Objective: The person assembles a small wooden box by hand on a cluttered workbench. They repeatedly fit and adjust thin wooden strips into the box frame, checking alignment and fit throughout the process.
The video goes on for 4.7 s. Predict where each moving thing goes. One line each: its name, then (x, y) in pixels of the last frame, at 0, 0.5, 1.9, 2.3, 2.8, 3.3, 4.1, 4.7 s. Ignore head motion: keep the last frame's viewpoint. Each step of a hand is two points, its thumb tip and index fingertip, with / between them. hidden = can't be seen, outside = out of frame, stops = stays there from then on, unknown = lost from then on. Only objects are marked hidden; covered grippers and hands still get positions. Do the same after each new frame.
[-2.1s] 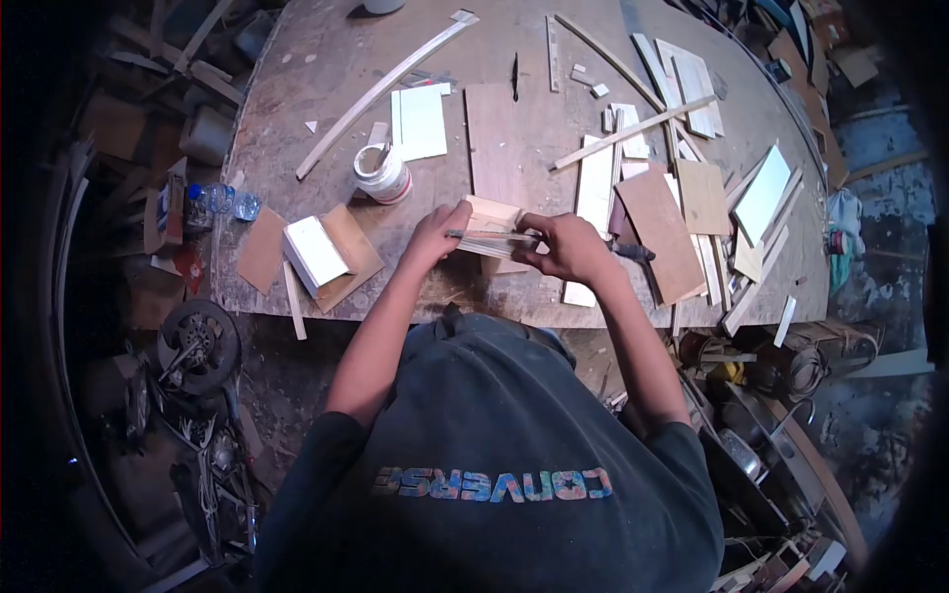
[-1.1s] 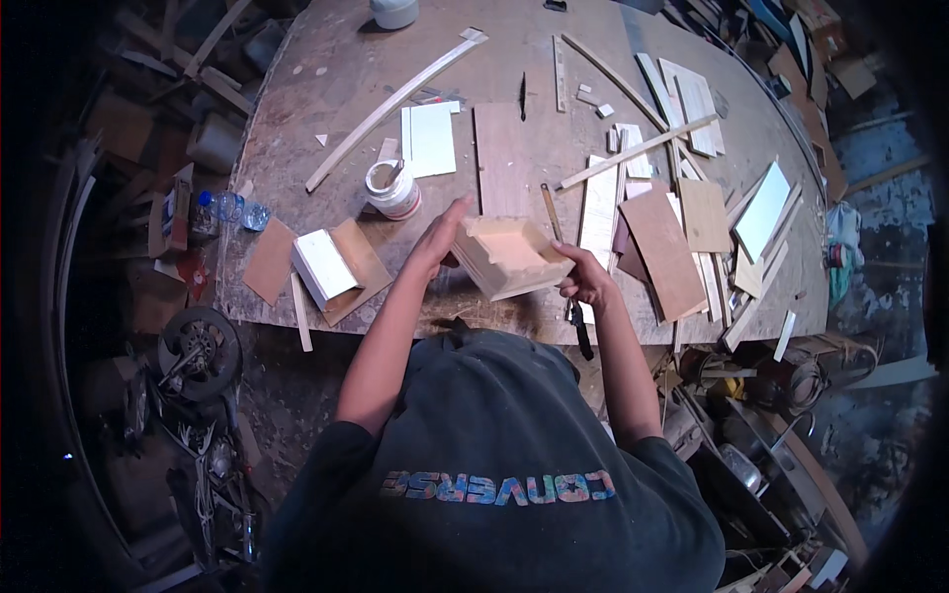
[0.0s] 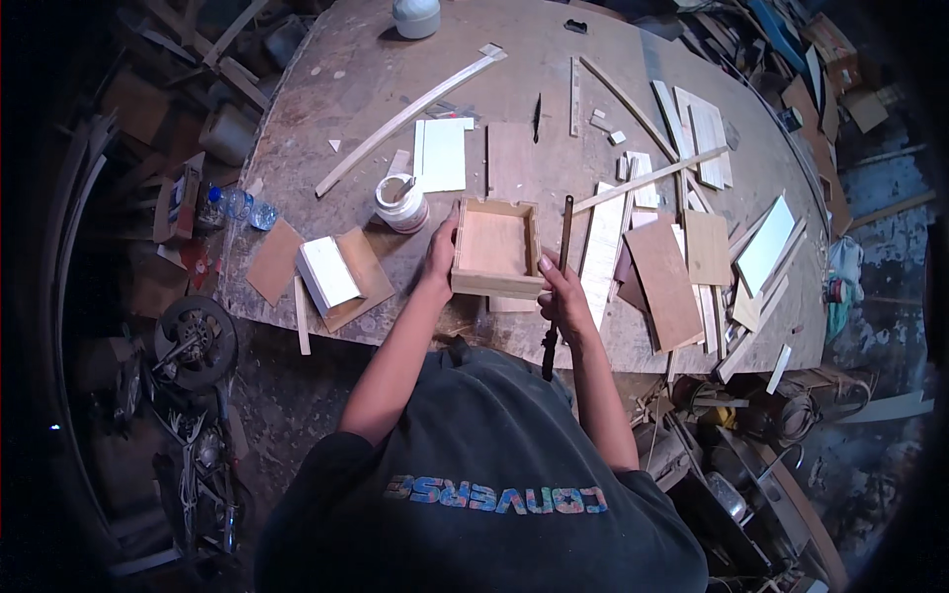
small open wooden box: (495, 246) (507, 241) (516, 234) stops
saw blade with black handle: (559, 285) (557, 278) (525, 289) (519, 282) (514, 263) (528, 299) (512, 278) (516, 285)
left hand: (458, 208)/(482, 211) (482, 250)/(473, 236) (497, 271)/(488, 228) stops
right hand: (543, 260)/(536, 253) (543, 262)/(542, 240) (524, 292)/(522, 271) (512, 280)/(516, 267) (511, 254)/(515, 239) (524, 319)/(533, 293) (508, 292)/(512, 266) (511, 289)/(516, 281)

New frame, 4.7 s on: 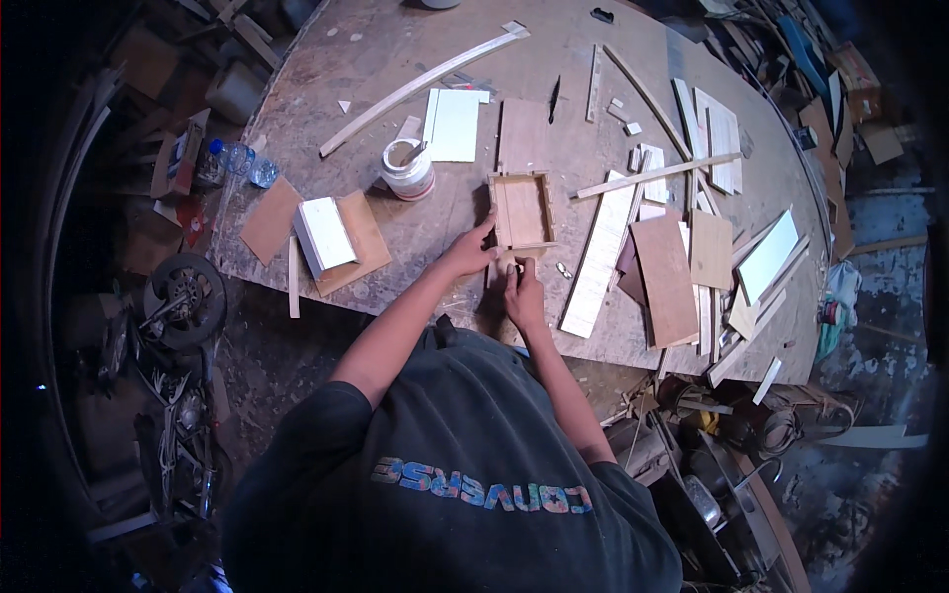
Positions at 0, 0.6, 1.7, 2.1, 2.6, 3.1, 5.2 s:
left hand: (497, 252)/(492, 208) (497, 253)/(492, 210) (500, 250)/(494, 208) (498, 251)/(493, 208) (497, 250)/(491, 205) (495, 250)/(490, 207) (497, 218)/(479, 192)

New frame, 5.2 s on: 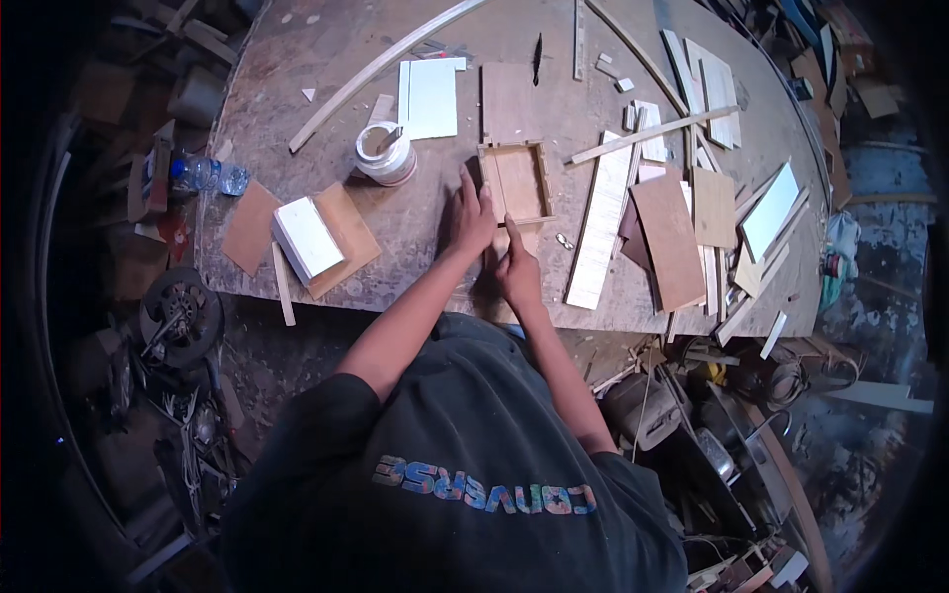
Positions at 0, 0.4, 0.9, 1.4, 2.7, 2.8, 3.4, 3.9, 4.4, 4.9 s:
saw blade with black handle: (510, 230) (514, 230) (514, 234) (511, 238) (515, 235) (515, 234) (513, 211) stops
left hand: (490, 194)/(467, 166) (491, 180)/(474, 163) (490, 169)/(472, 152) (484, 167)/(468, 154) (476, 159)/(472, 147) (475, 160)/(472, 146) (480, 161)/(476, 156) (483, 158)/(481, 146) stops
right hand: (507, 255)/(509, 220) (496, 249)/(515, 221) (500, 254)/(514, 230) (506, 264)/(510, 229) (514, 263)/(516, 229) (514, 262)/(515, 230) (513, 231)/(513, 200) (512, 234)/(512, 203) stops

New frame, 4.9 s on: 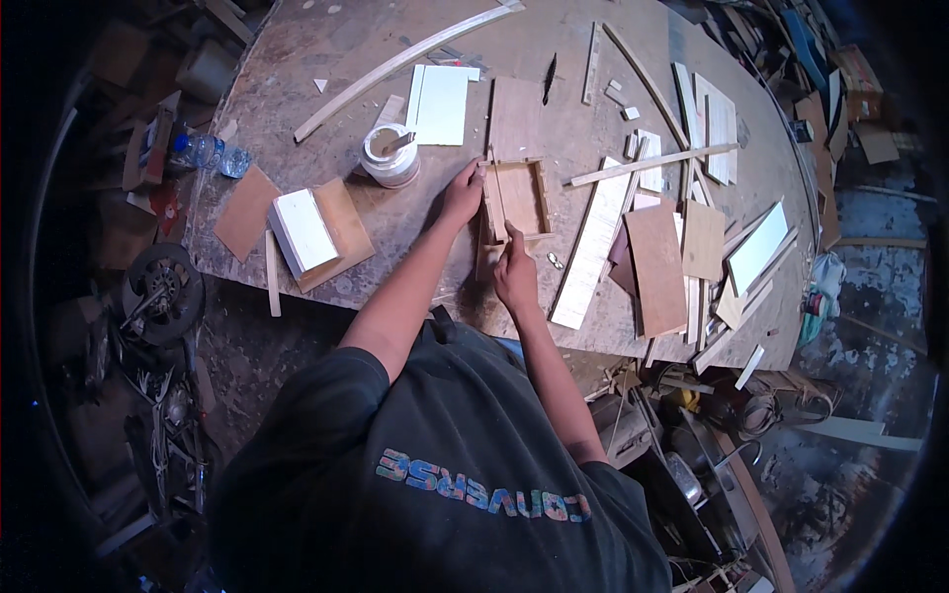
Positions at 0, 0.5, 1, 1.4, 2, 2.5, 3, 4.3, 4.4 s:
saw blade with black handle: (509, 233) (508, 225) (507, 226) (512, 238) (514, 254) (512, 255) (508, 263) (510, 276) (513, 260)
left hand: (483, 168)/(482, 157) (483, 169)/(482, 157) (483, 169)/(482, 157) (482, 170)/(481, 159) (483, 168)/(481, 158) (483, 185)/(472, 173) stops
right hand: (506, 254)/(510, 223) (506, 247)/(512, 218) (503, 248)/(508, 218) (509, 262)/(512, 231) (513, 280)/(516, 249) (509, 281)/(513, 252) (501, 296)/(511, 259) (507, 306)/(513, 267) (510, 304)/(515, 264)

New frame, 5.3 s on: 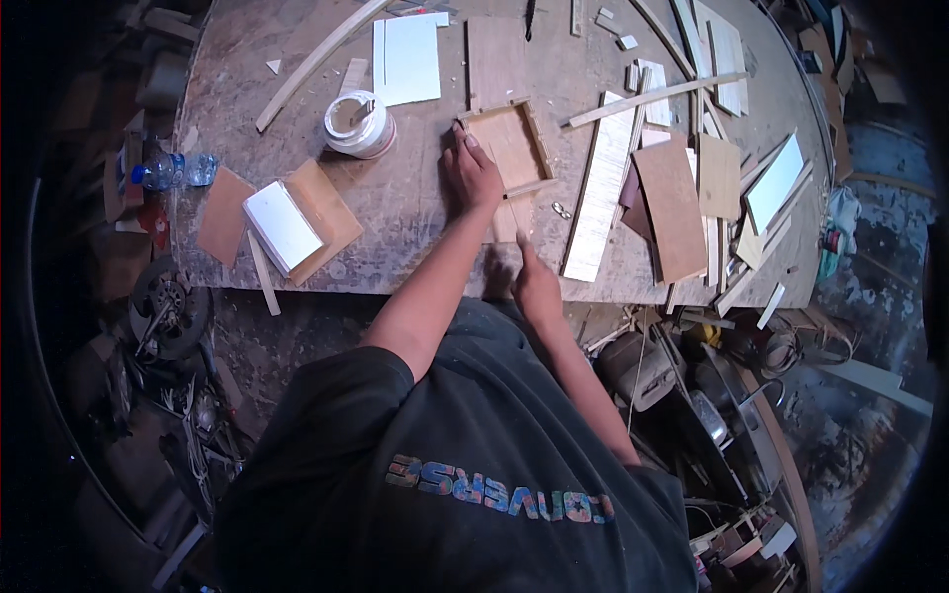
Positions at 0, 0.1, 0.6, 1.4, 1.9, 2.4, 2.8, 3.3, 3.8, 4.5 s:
saw blade with black handle: (519, 233) (513, 218) (519, 233) (517, 226) (513, 212) (517, 227) (510, 228) (519, 235) (514, 223) (514, 224)
right hand: (524, 281)/(521, 234) (520, 268)/(517, 222) (522, 279)/(519, 233) (520, 273)/(518, 229) (517, 259)/(517, 215) (515, 265)/(517, 223) (514, 277)/(513, 234) (523, 276)/(519, 234) (515, 264)/(512, 223) (514, 269)/(515, 224)

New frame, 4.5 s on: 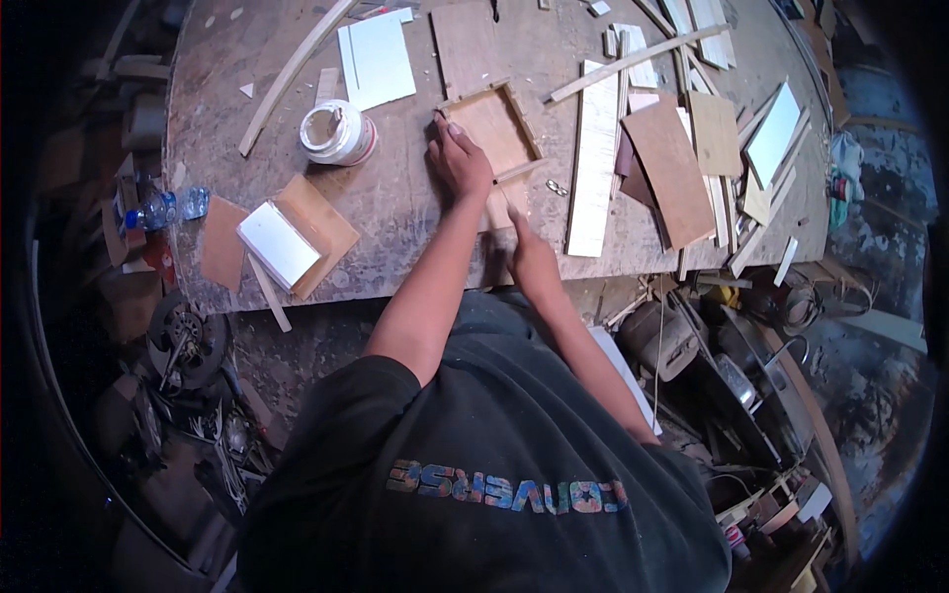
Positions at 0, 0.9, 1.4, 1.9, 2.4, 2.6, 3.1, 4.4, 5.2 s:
saw blade with black handle: (510, 208) (499, 223) (515, 236) (600, 241) (574, 200) (567, 195) (546, 185) (524, 190) (533, 206)
left hand: (456, 128)/(436, 114) (454, 126)/(436, 114) (455, 126)/(437, 114) (478, 151)/(449, 144) (454, 125)/(465, 142) (453, 122)/(470, 142) (478, 128)/(452, 117) (499, 182)/(499, 172) (495, 182)/(501, 172)
right hand: (516, 253)/(512, 208) (511, 265)/(502, 226) (523, 277)/(517, 234) (592, 256)/(586, 246) (573, 207)/(568, 188) (566, 200)/(559, 190) (547, 196)/(547, 179) (531, 208)/(522, 181) (530, 207)/(530, 203)

